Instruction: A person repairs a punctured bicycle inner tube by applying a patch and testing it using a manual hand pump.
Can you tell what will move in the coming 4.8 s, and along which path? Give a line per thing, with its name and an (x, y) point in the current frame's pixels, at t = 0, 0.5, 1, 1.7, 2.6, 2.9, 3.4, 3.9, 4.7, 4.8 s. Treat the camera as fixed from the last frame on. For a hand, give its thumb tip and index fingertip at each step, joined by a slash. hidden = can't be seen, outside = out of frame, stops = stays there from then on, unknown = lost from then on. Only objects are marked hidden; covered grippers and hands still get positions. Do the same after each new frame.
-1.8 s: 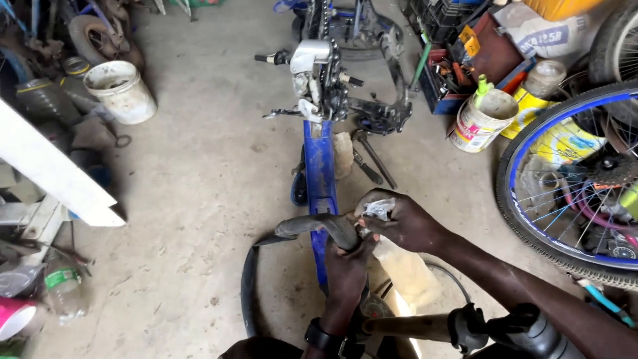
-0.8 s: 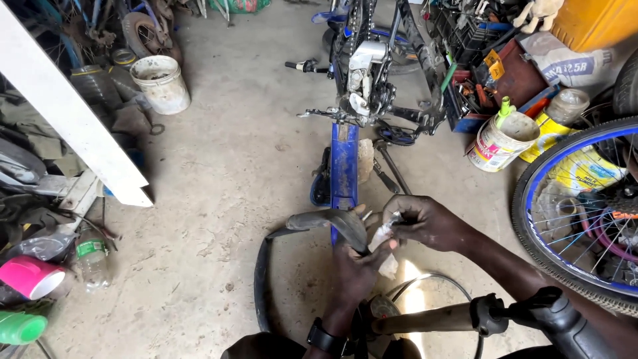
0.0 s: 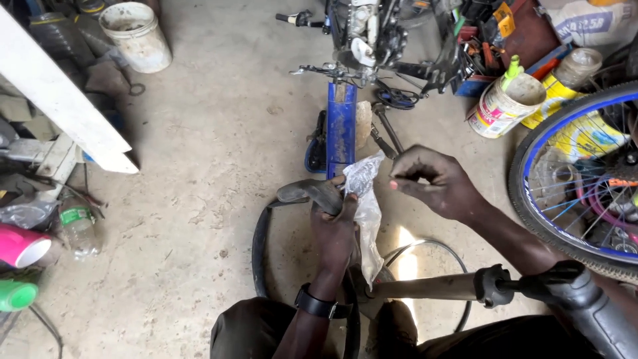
black bicycle inner tube: (305, 189) (303, 182) (312, 180) (317, 181) (294, 178) (296, 180) (286, 180) (313, 182) (302, 182) (297, 181)
clear plastic bag: (367, 211) (375, 207) (406, 239) (400, 249) (373, 226) (373, 231) (371, 208) (377, 203) (376, 184) (373, 176)
left hand: (356, 200)/(346, 184) (366, 203)/(339, 166) (375, 207)/(358, 168) (381, 211)/(366, 179) (343, 197)/(331, 162) (346, 199)/(342, 173) (334, 194)/(321, 163) (377, 212)/(364, 173) (348, 202)/(342, 180) (343, 198)/(338, 185)
right hand: (389, 185)/(385, 170) (382, 194)/(379, 194) (391, 182)/(381, 177) (378, 213)/(373, 202) (391, 193)/(388, 192) (375, 212)/(369, 209) (385, 200)/(388, 201) (396, 185)/(390, 191) (404, 196)/(402, 200) (411, 188)/(407, 197)

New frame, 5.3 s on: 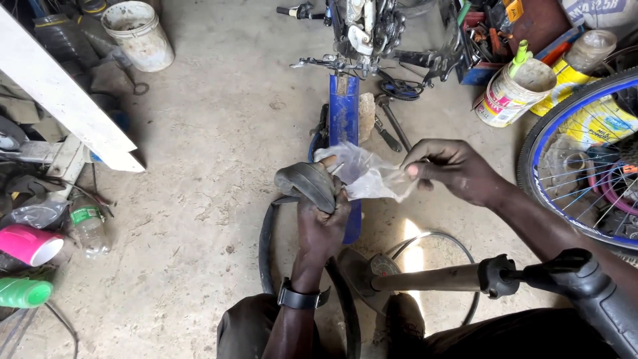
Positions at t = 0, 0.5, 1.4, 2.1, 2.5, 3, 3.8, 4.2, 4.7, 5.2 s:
black bicycle inner tube: (300, 178) (308, 181) (316, 181) (314, 183) (315, 182) (310, 180) (305, 185) (293, 187) (269, 193) (261, 196)
clear plastic bag: (369, 177) (382, 194) (394, 220) (381, 230) (395, 238) (376, 243) (361, 230) (357, 233) (369, 223) (424, 197)
left hand: (348, 193)/(341, 192) (356, 200)/(351, 194) (379, 202)/(361, 170) (372, 197)/(356, 170) (376, 195)/(364, 172) (365, 189)/(354, 167) (359, 185)/(346, 170) (340, 182)/(328, 171) (314, 182)/(307, 177) (290, 179)/(278, 176)
right hand: (410, 175)/(400, 172) (390, 188)/(383, 182) (390, 183)/(383, 179) (378, 203)/(376, 195) (378, 196)/(375, 192) (376, 194)/(375, 191) (371, 203)/(369, 199) (372, 210)/(371, 210) (411, 222)/(408, 213) (472, 173)/(465, 164)

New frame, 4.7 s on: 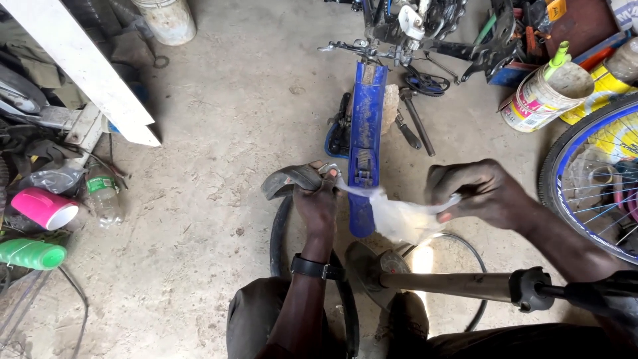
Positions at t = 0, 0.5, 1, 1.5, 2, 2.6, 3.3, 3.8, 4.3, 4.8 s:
black bicycle inner tube: (287, 178) (278, 180) (314, 173) (300, 172) (333, 169) (345, 176) (333, 172) (316, 177) (284, 179) (323, 176)
clear plastic bag: (404, 218) (454, 196) (422, 223) stops
thin torn plastic strip: hidden (349, 184) (364, 191) (366, 181) (399, 189) (392, 188) (386, 172) (382, 193) (364, 178) (389, 190)
left hand: (334, 170)/(327, 165) (309, 166)/(297, 161) (356, 175)/(346, 170) (332, 169)/(321, 159) (400, 183)/(393, 174) (392, 193)/(391, 191) (380, 177)/(377, 161) (351, 174)/(351, 161) (313, 172)/(313, 171) (371, 174)/(366, 168)
right hand: (439, 221)/(437, 211) (501, 176)/(494, 165) (406, 172)/(393, 160) (396, 189)/(386, 197) (409, 187)/(399, 195) (399, 182)/(392, 190) (414, 174)/(396, 153) (400, 194)/(386, 199) (448, 155)/(438, 163) (390, 193)/(378, 184)

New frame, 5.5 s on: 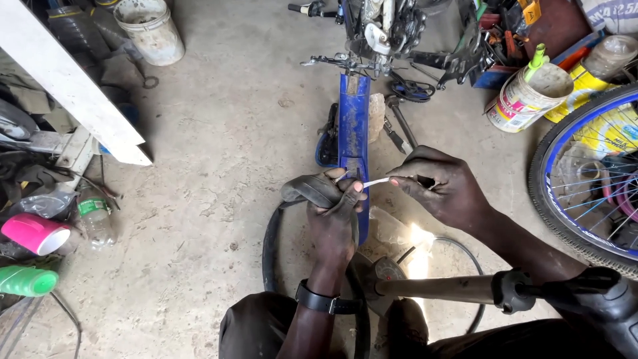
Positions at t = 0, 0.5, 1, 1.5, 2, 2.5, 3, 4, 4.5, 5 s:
black bicycle inner tube: (305, 188) (319, 190) (320, 187) (320, 191) (318, 193) (326, 195) (370, 193) (319, 206) (329, 205) (315, 214)
thin torn plastic strip: (376, 182) (424, 150) (395, 167) (383, 177) (389, 173) (384, 183) (396, 180) (394, 187) (411, 196) (395, 189)
left hand: (359, 184)/(344, 173) (380, 190)/(365, 175) (355, 186)/(371, 186) (370, 187)/(375, 175) (351, 183)/(366, 169) (366, 188)/(375, 169) (381, 202)/(368, 186) (381, 191)/(386, 190) (402, 203)/(408, 201) (386, 193)/(387, 186)
right hand: (392, 176)/(388, 179) (387, 193)/(379, 188) (402, 169)/(395, 165) (394, 178)/(384, 172) (393, 175)/(387, 170) (384, 186)/(378, 180) (399, 183)/(399, 176) (403, 184)/(397, 185) (408, 180)/(402, 184) (401, 189)/(394, 196)

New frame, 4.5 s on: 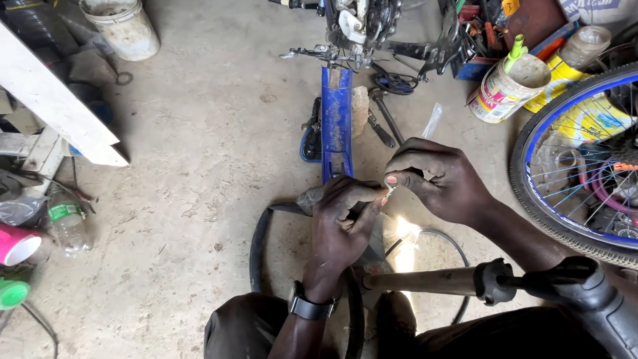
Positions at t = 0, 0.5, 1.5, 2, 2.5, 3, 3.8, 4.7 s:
black bicycle inner tube: (307, 200) (292, 210) (291, 210) (308, 207) (286, 211) (306, 211) (290, 213) (305, 214)
thin torn plastic strip: (390, 188) (373, 182) (370, 186) (391, 195) (366, 184) (391, 196) (366, 187) (383, 198)
left hand: (381, 195)/(386, 193) (364, 186)/(365, 179) (367, 190)/(368, 186) (385, 200)/(387, 198) (369, 189)/(365, 178) (389, 205)/(387, 199) (362, 192)/(363, 180) (378, 205)/(381, 195)
right hand: (386, 171)/(380, 176) (379, 182)/(372, 188) (371, 180)/(371, 191) (385, 180)/(383, 185) (372, 186)/(370, 198) (382, 182)/(377, 186) (370, 184)/(366, 193) (378, 182)/(378, 189)

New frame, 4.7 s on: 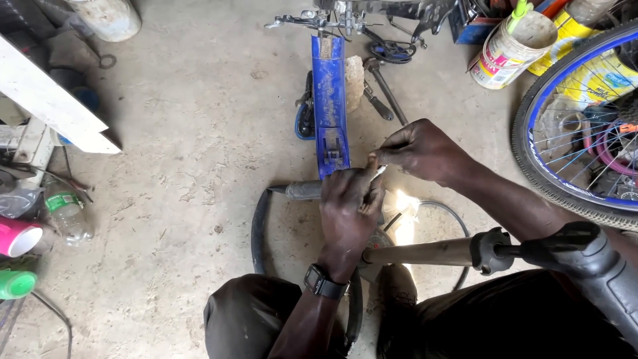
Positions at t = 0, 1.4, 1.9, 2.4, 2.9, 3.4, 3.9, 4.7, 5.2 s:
black bicycle inner tube: (299, 190) (288, 209) (282, 213) (278, 211) (291, 211) (296, 206) (294, 202) stops
thin torn plastic strip: (380, 171) (368, 182) (361, 182) (355, 176) (364, 166) (371, 166) (382, 172) hidden hidden
black pump hose with nozzle: (454, 213) (429, 173) (502, 119) (505, 149) (456, 165) (457, 174) (424, 193) stops
left hand: (374, 178)/(378, 167) (369, 188)/(368, 180) (365, 187)/(363, 182) (362, 183)/(358, 177) (368, 174)/(363, 165) (377, 173)/(374, 168) (383, 178)/(380, 174) (383, 175)/(379, 169) (382, 179)/(378, 177)
right hand: (374, 155)/(375, 161) (435, 154)/(434, 159) (561, 43)/(562, 39) (496, 85)/(484, 84) (449, 130)/(449, 123) (437, 120)/(440, 94) (383, 155)/(395, 163) (397, 165)/(397, 173) (388, 168)/(394, 172)

